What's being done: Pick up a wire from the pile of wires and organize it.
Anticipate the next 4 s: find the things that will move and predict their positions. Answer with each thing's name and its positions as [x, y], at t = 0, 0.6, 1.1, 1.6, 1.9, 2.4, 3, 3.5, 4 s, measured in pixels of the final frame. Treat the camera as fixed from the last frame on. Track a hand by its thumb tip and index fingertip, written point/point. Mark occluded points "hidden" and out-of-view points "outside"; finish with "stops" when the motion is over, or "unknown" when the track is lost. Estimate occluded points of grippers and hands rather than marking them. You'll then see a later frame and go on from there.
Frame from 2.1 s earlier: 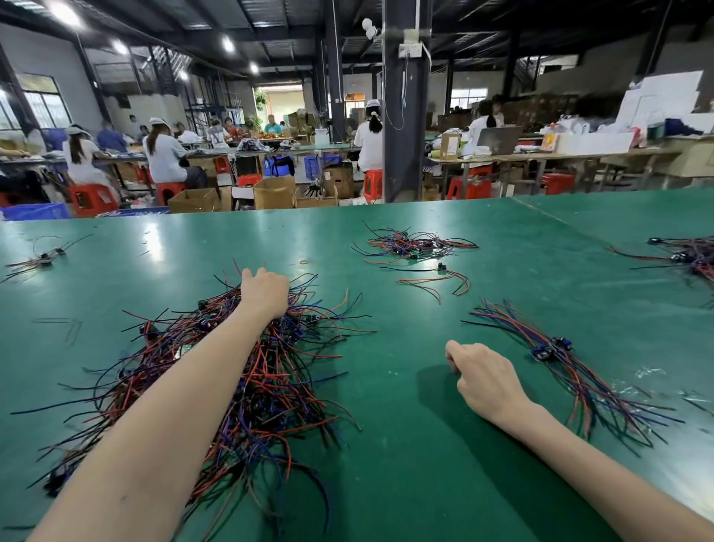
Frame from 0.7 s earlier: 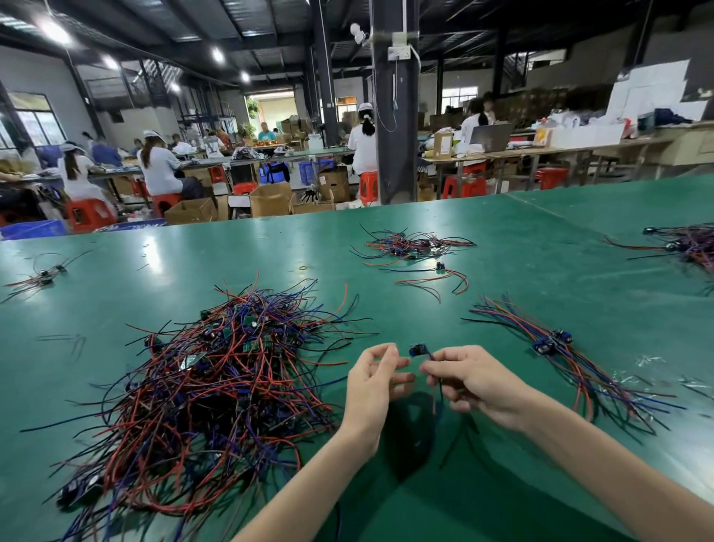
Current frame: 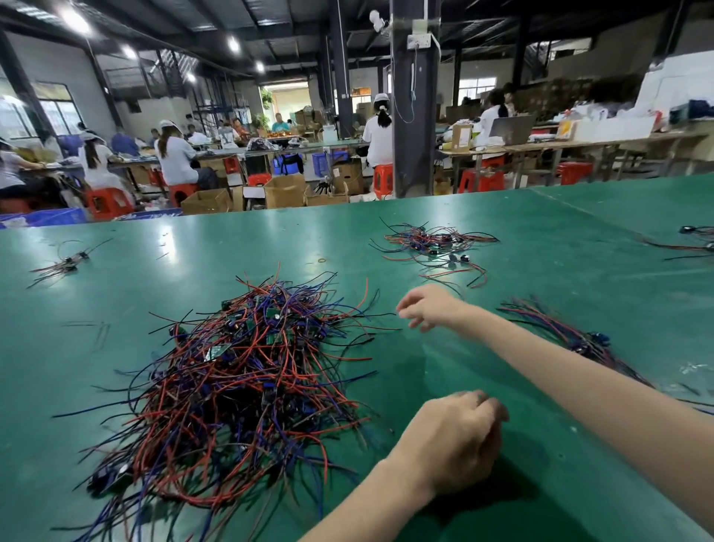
red and blue wire harness with module: hidden hidden hidden [315, 332] [308, 287] [412, 282] [402, 359] [425, 362] [433, 369]
left hand: [490, 412]/[496, 406] [487, 414]/[491, 411] [481, 409]/[484, 413] [456, 407]/[455, 389] [460, 402]/[458, 415] [439, 351]/[443, 337] [415, 341]/[412, 346] [437, 364]/[427, 352] [430, 365]/[429, 367]
right hand: [403, 316]/[399, 314] [373, 361]/[379, 358] [354, 327]/[352, 323] [315, 328]/[313, 328] [339, 291]/[334, 290] [438, 306]/[431, 297] [436, 327]/[404, 332] [422, 357]/[420, 359] [419, 351]/[425, 355]

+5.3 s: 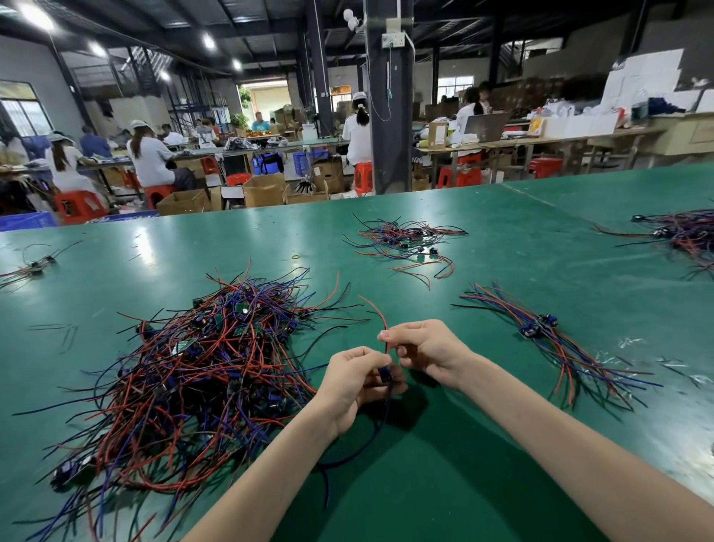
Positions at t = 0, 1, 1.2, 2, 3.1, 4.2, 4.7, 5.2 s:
red and blue wire harness with module: [385, 373] [387, 380] [387, 382] [384, 379] [379, 380] [391, 381] [392, 386] [393, 389]
left hand: [390, 363]/[387, 367] [398, 364]/[396, 377] [398, 367]/[402, 376] [395, 359]/[400, 369] [387, 363]/[392, 372] [403, 365]/[411, 374] [408, 372]/[410, 381] [409, 377]/[410, 386]
right hand: [379, 341]/[380, 342] [411, 307]/[412, 314] [417, 309]/[414, 315] [425, 308]/[425, 309] [425, 288]/[423, 289] [429, 298]/[427, 305] [427, 297]/[425, 304] [422, 302]/[419, 309]

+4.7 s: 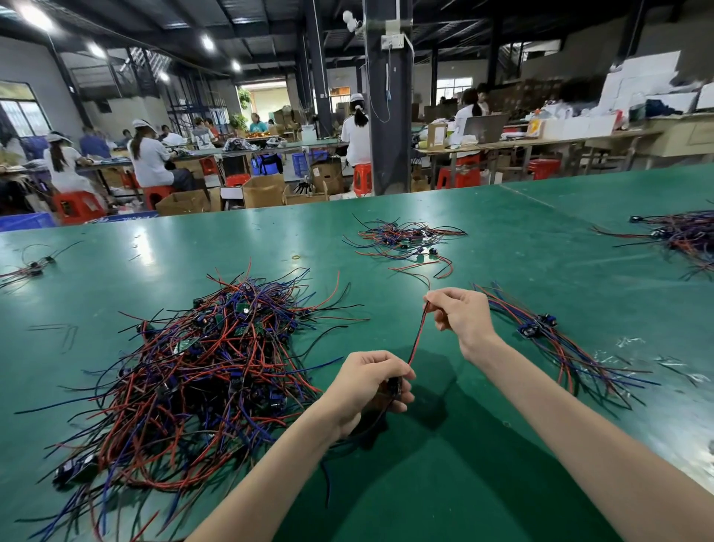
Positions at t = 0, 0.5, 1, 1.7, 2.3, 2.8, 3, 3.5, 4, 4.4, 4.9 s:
red and blue wire harness with module: [393, 386] [394, 388] [365, 350] [367, 359] [373, 339] [367, 333] [363, 331] [360, 328] [349, 327] [337, 322] [334, 316]
left hand: [408, 372]/[410, 381] [409, 376]/[410, 385] [369, 331]/[375, 335] [373, 338]/[381, 346] [382, 338]/[385, 337] [381, 347]/[377, 330] [378, 342]/[373, 327] [377, 337]/[369, 325] [365, 335]/[357, 322] [353, 328]/[344, 317] [352, 319]/[342, 313]
right hand: [427, 297]/[425, 304] [423, 302]/[420, 309] [383, 355]/[378, 361] [370, 372]/[368, 384] [379, 355]/[379, 370] [379, 357]/[377, 370] [377, 364]/[375, 365] [377, 364]/[378, 366] [372, 368]/[379, 370] [370, 379]/[369, 378] [380, 373]/[373, 380]

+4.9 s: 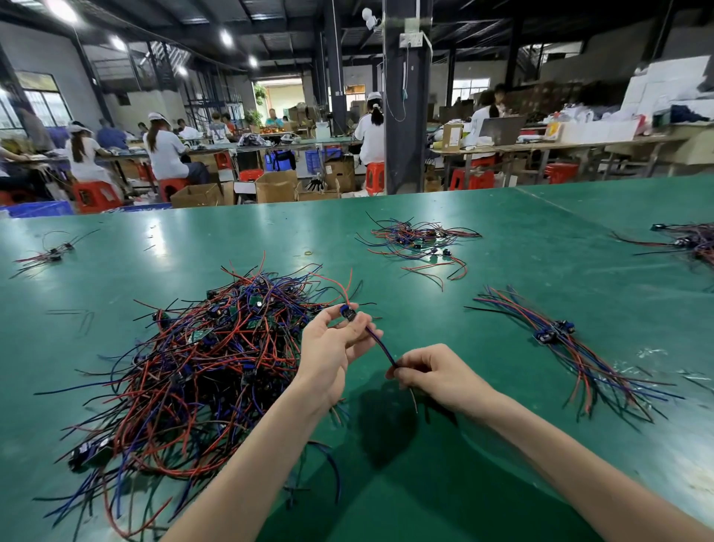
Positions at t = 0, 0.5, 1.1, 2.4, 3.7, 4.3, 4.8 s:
red and blue wire harness with module: [348, 313] [342, 310] [330, 305] [321, 309] [464, 285] [545, 343] [541, 338]
left hand: [367, 317]/[357, 310] [363, 314]/[353, 308] [351, 307]/[342, 300] [341, 315]/[330, 309] [409, 339]/[403, 329] [405, 349]/[407, 339] [375, 318]/[382, 312]
right hand: [393, 373]/[385, 379] [406, 379]/[387, 377] [402, 374]/[390, 377] [398, 384]/[393, 400] [472, 313]/[476, 315] [522, 350]/[549, 342] [469, 332]/[479, 330]

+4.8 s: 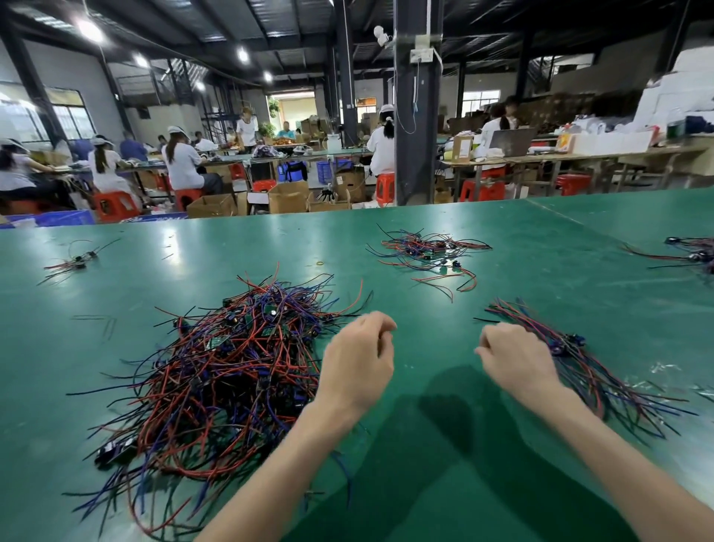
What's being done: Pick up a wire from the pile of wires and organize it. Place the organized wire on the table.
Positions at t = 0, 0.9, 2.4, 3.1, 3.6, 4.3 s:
red and blue wire harness with module: hidden [239, 330] [417, 361] [427, 369] stops
left hand: [386, 328]/[392, 322] [241, 328]/[233, 336] [422, 370]/[425, 367] [417, 380]/[430, 375] [416, 380]/[430, 374] [429, 374]/[428, 377]
right hand: [478, 343]/[488, 342] [439, 345]/[452, 361] [417, 352]/[417, 355] [426, 345]/[429, 359] [423, 346]/[430, 361] [417, 348]/[421, 366]

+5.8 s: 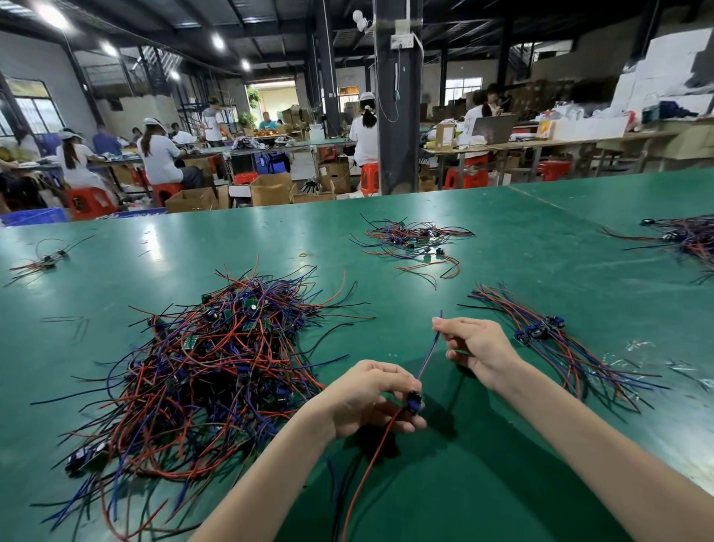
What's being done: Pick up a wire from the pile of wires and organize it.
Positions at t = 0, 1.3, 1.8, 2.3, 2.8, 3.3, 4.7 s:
red and blue wire harness with module: [413, 402] [411, 399] [412, 397] [409, 399] [414, 401] [414, 400] [405, 367]
left hand: [418, 390]/[419, 392] [415, 388]/[416, 388] [416, 387]/[416, 388] [413, 389]/[415, 391] [421, 388]/[420, 389] [418, 386]/[419, 386] [407, 350]/[407, 353]
right hand: [429, 324]/[434, 330] [431, 318]/[439, 328] [432, 313]/[441, 317] [448, 303]/[452, 315] [440, 307]/[445, 317] [448, 304]/[455, 315] [450, 303]/[446, 318]

